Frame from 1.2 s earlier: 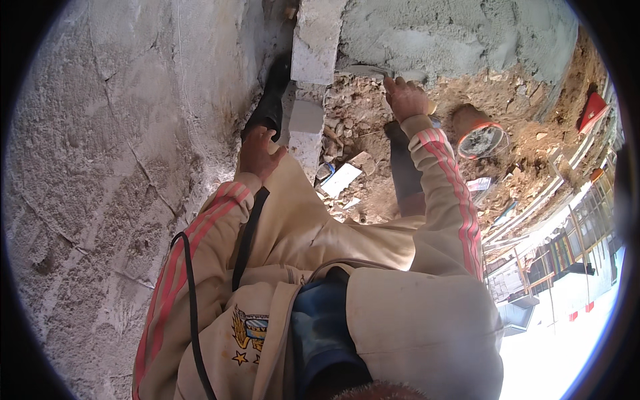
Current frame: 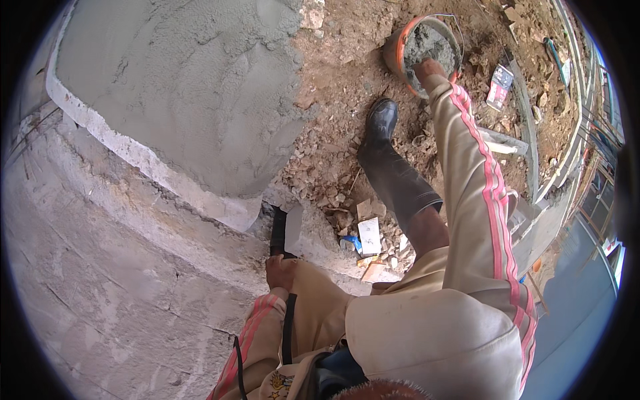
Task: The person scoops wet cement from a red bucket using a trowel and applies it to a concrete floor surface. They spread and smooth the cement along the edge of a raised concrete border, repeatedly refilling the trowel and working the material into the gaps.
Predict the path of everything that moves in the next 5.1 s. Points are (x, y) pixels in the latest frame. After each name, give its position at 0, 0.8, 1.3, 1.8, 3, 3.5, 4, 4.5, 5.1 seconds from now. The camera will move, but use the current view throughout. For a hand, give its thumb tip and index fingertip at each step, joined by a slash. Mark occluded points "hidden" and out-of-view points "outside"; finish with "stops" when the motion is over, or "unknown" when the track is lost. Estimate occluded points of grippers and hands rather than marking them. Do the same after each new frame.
steel trowel with wooden handle: (417, 60) (433, 89) (320, 109) (444, 82) (404, 95) (347, 102) (366, 91) (420, 47) (418, 77)
left hand: (294, 263)/(281, 256) (285, 254)/(276, 249) (283, 253)/(274, 249) (285, 256)/(276, 252) stops
right hand: (416, 65)/(421, 68) (436, 94)/(429, 96) (290, 126)/(306, 121) (430, 91)/(440, 94) (401, 100)/(399, 94) (352, 115)/(347, 113) (368, 114)/(373, 112) (428, 57)/(424, 54) (414, 74)/(416, 74)

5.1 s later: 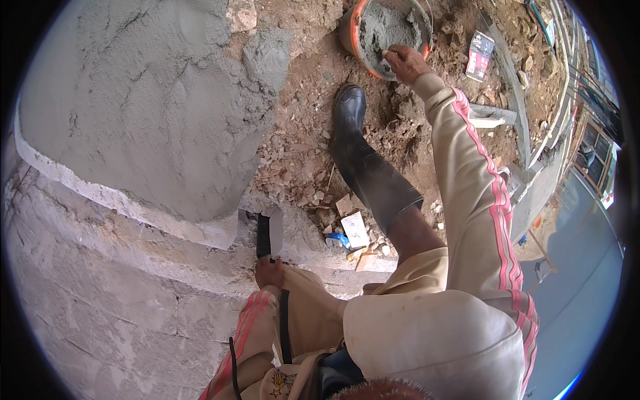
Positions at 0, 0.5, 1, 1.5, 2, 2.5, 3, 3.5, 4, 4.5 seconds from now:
steel trowel with wooden handle: (386, 56) (407, 80) (285, 110) (264, 132) (321, 119) (259, 182) (277, 110) (256, 114) (263, 71) (229, 33)
right hand: (381, 53)/(384, 53) (410, 84)/(402, 90) (260, 119)/(278, 113) (235, 149)/(254, 141) (327, 111)/(318, 119) (266, 190)/(265, 195) (289, 120)/(295, 123) (273, 136)/(281, 126) (272, 84)/(289, 75) (238, 42)/(255, 41)

